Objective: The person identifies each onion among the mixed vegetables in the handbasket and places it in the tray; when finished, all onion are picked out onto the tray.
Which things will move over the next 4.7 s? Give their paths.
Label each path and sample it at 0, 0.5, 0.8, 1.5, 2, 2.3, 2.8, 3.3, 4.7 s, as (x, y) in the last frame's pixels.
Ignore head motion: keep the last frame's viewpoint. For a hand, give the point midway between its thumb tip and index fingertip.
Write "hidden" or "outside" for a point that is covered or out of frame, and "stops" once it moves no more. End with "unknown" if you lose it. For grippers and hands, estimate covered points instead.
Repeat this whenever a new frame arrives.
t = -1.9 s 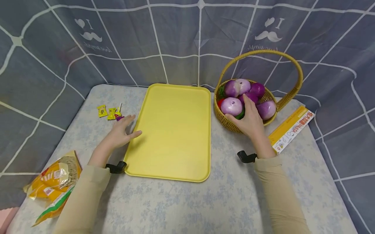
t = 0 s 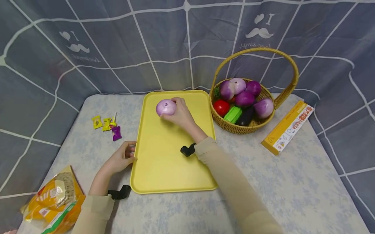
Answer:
pale purple onion: (166, 109) (159, 109) (155, 111) stops
purple onion: (264, 108) (264, 108) (264, 108) (264, 108) (264, 108) (262, 107) (260, 107) (232, 102) (173, 110)
right hand: (165, 108) (159, 108) (167, 107) (250, 104) (266, 105) (262, 104) (262, 106) (235, 100) (192, 103)

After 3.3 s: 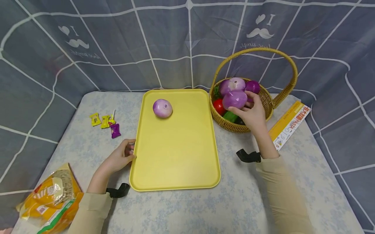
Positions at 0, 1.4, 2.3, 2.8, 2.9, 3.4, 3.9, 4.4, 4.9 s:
purple onion: (234, 101) (172, 107) stops
magenta onion: (244, 99) (244, 99) (243, 98) (244, 98) (245, 98) (240, 93) (204, 98) (189, 108) (189, 110)
right hand: (236, 99) (192, 102) (246, 96) (245, 98) (246, 99) (242, 92) (206, 96) (189, 107) (189, 108)

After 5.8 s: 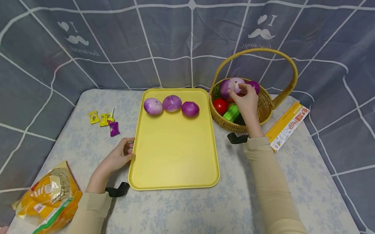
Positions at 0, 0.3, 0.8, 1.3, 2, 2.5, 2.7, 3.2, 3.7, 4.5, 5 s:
dark purple and white onion: (226, 89) (227, 89) (228, 88) (220, 92) (162, 124) (154, 129) stops
right hand: (232, 87) (229, 88) (226, 87) (219, 92) (162, 122) (156, 127) (156, 127) (192, 99) (250, 83) (254, 88) (258, 87)

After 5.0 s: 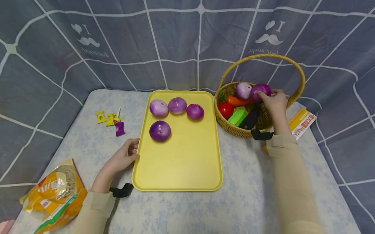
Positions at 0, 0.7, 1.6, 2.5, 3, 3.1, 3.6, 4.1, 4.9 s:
magenta onion: (261, 93) (194, 121) (175, 125) stops
pale purple onion: (244, 90) (244, 90) (244, 90) (246, 91) (245, 90) (245, 90) (246, 88) (238, 101) (198, 130)
right hand: (264, 91) (197, 119) (192, 116) (251, 84) (248, 85) (246, 87) (247, 87) (239, 101) (196, 130)

